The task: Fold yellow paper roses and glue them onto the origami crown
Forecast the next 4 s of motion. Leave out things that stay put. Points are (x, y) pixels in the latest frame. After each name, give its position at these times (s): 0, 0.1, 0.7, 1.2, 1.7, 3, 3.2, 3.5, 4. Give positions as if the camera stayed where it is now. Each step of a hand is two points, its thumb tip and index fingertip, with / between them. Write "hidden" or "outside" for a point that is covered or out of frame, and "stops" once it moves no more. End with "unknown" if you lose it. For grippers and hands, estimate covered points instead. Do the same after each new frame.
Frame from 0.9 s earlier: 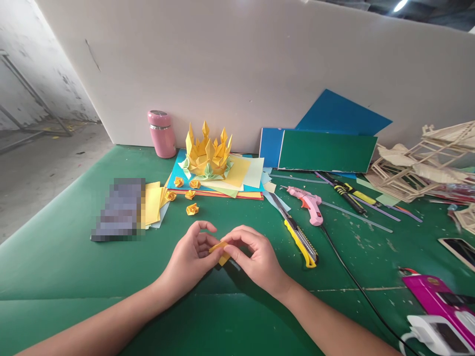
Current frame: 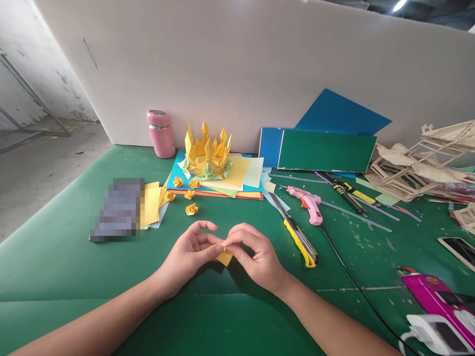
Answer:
yellow paper rose: (224, 255) (225, 255) (227, 255) (225, 262) (225, 265) (224, 249) stops
left hand: (226, 244)/(215, 232) (227, 245)/(215, 232) (225, 246)/(223, 250) (221, 252)/(220, 260) (229, 253)/(226, 260) (225, 241)/(217, 247) (226, 242)/(218, 247) (229, 245)/(223, 249) (227, 248)/(223, 247)
right hand: (231, 244)/(224, 252) (231, 243)/(225, 250) (225, 250)/(227, 248) (225, 255)/(230, 256) (229, 257)/(236, 265) (221, 256)/(228, 247) (222, 257)/(231, 247) (226, 252)/(234, 247) (221, 255)/(228, 247)

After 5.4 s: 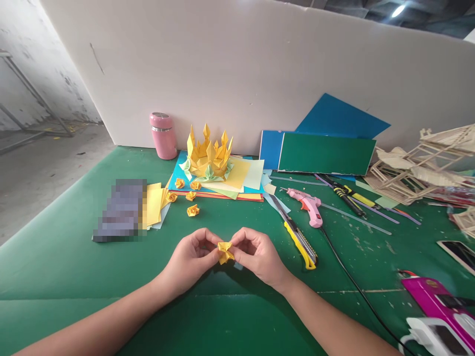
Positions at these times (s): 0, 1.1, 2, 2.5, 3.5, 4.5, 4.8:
yellow paper rose: (225, 252) (218, 239) (220, 241) (219, 244) (222, 244) (225, 242) (225, 242)
left hand: (231, 250)/(219, 250) (222, 236)/(210, 238) (222, 242)/(212, 243) (225, 242)/(214, 242) (226, 241)/(220, 238) (227, 247)/(228, 235) (227, 247)/(230, 236)
right hand: (222, 255)/(231, 251) (226, 241)/(228, 247) (226, 241)/(228, 245) (234, 247)/(227, 253) (234, 247)/(230, 256) (235, 240)/(231, 247) (235, 240)/(233, 248)

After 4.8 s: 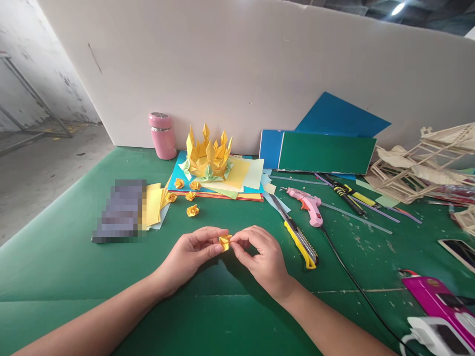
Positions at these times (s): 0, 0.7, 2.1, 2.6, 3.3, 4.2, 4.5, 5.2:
yellow paper rose: (225, 242) (224, 240) (219, 224) (219, 221) (218, 221) (225, 217) stops
left hand: (226, 247)/(229, 236) (230, 246)/(233, 239) (225, 222)/(225, 221) (224, 203)/(221, 220) (222, 204)/(228, 221) (228, 216)/(231, 212) (227, 220)/(229, 209) (227, 215)/(229, 216)
right hand: (234, 240)/(233, 248) (232, 240)/(231, 249) (228, 221)/(227, 230) (228, 214)/(226, 224) (226, 218)/(227, 229) (227, 216)/(231, 221) (233, 217)/(234, 223) (228, 216)/(227, 224)

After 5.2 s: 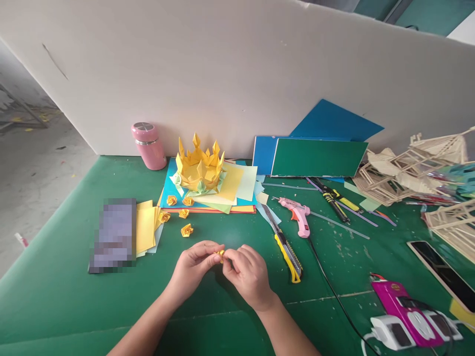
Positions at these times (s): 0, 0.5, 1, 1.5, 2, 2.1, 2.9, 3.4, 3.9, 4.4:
yellow paper rose: (220, 254) (217, 259) (219, 252) (222, 254) (223, 254) (227, 247) (237, 220) hidden hidden hidden
left hand: (223, 255)/(225, 251) (222, 252)/(222, 260) (217, 248)/(218, 246) (223, 253)/(221, 250) (219, 249)/(220, 248) (211, 240)/(211, 231) (207, 236)/(209, 221) (246, 226)/(249, 218) (190, 210)/(184, 203) (180, 208)/(187, 205)
right hand: (225, 254)/(223, 261) (221, 255)/(218, 264) (220, 257)/(217, 244) (226, 254)/(214, 246) (227, 253)/(218, 249) (230, 250)/(224, 239) (267, 232)/(269, 221) (269, 233)/(269, 222) (239, 219)/(237, 199) (208, 183)/(205, 165)

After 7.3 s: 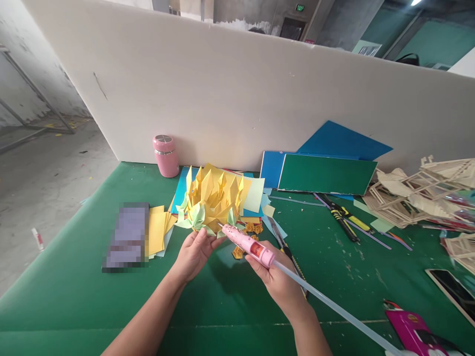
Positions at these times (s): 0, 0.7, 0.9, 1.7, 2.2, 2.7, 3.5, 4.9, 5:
yellow origami crown: (212, 206) (215, 207) (217, 206) (217, 208) (217, 208) (218, 209) (215, 210) (222, 217) (223, 218)
pink hot glue gun: (251, 246) (253, 248) (260, 250) (257, 237) (263, 234) (291, 229) (293, 228) (301, 235) (301, 235)
left hand: (206, 228)/(211, 236) (214, 231)/(217, 229) (216, 226)/(214, 222) (223, 223)/(215, 218) (224, 224)/(218, 218) (220, 221)/(219, 215) (215, 221)/(211, 209) (232, 234)/(230, 225) (233, 235)/(232, 226)
right hand: (248, 253)/(247, 251) (250, 257)/(247, 250) (254, 258)/(252, 248) (254, 244)/(253, 245) (259, 245)/(254, 234) (280, 237)/(277, 235) (289, 228)/(291, 234) (239, 233)/(235, 232) (239, 233)/(234, 232)

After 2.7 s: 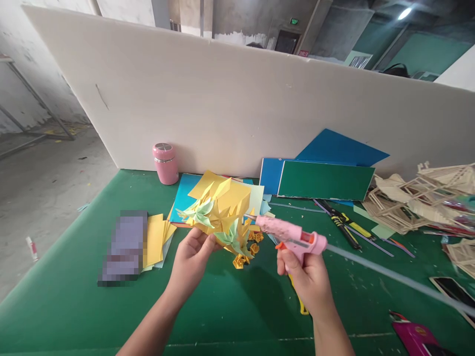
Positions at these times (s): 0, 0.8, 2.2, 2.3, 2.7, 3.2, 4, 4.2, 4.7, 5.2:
yellow origami crown: (218, 220) (215, 220) (223, 228) (224, 229) (225, 230) (225, 231) (224, 226) (223, 226) (223, 231) (226, 238)
pink hot glue gun: (292, 238) (295, 237) (304, 247) stops
left hand: (221, 232)/(220, 225) (215, 232)/(211, 219) (233, 246)/(231, 235) (234, 247)/(233, 237) (229, 244)/(234, 236) (234, 246)/(232, 238) (225, 236)/(225, 228) (227, 238)/(226, 228) (227, 242)/(227, 225) (230, 245)/(231, 230)
right hand: (281, 248)/(279, 244) (291, 237)/(292, 243) (240, 244)/(236, 244) (240, 244)/(235, 243) (242, 242)/(233, 243) (242, 243)/(229, 244) (233, 238)/(226, 241) (233, 239)/(225, 241) (235, 241)/(225, 242) (234, 244)/(229, 250)

